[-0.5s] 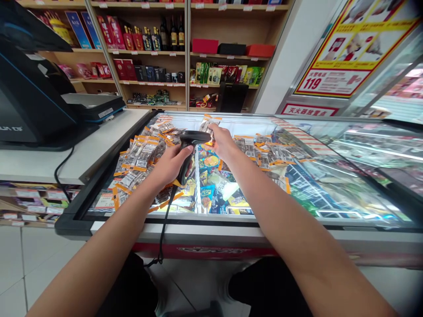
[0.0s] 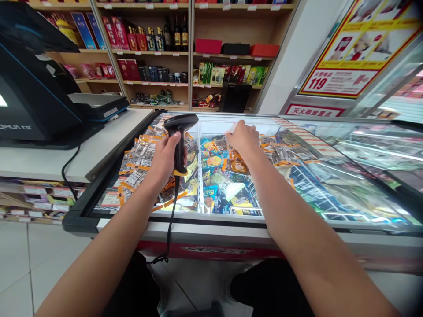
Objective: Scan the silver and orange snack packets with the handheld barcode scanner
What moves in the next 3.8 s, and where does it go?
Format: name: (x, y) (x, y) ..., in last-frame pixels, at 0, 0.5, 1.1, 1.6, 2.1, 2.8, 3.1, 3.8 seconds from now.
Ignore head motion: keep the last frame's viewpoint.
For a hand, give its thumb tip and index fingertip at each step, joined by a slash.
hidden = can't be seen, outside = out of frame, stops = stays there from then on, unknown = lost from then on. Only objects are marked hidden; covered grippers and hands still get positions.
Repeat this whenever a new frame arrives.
black handheld barcode scanner: (180, 132) (167, 127) (178, 130) (200, 149) (200, 148) (171, 124) (171, 123) (193, 140)
silver and orange snack packet: hidden hidden (195, 145) (217, 132) (218, 131) (213, 146) (213, 146) hidden
left hand: (182, 132)/(182, 144) (167, 121)/(176, 137) (181, 131)/(181, 144) (202, 150)/(196, 162) (201, 150)/(196, 161) (167, 122)/(180, 132) (169, 121)/(180, 135) (196, 144)/(191, 155)
right hand: (225, 133)/(233, 126) (174, 164)/(175, 153) (194, 142)/(197, 134) (211, 129)/(216, 125) (212, 131)/(215, 127) (175, 174)/(178, 176) (178, 175)/(181, 174) (209, 125)/(213, 135)

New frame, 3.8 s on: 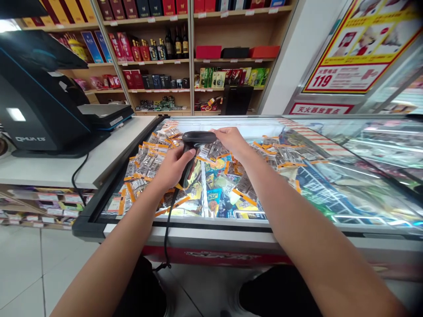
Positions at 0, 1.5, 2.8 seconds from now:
black handheld barcode scanner: (194, 145) (169, 130) (175, 135)
silver and orange snack packet: hidden (198, 142) (223, 144)
left hand: (197, 150)/(192, 160) (171, 133)/(175, 145) (179, 134)/(178, 148)
right hand: (210, 130)/(214, 139) (204, 140)/(210, 140) (186, 177)/(185, 166)

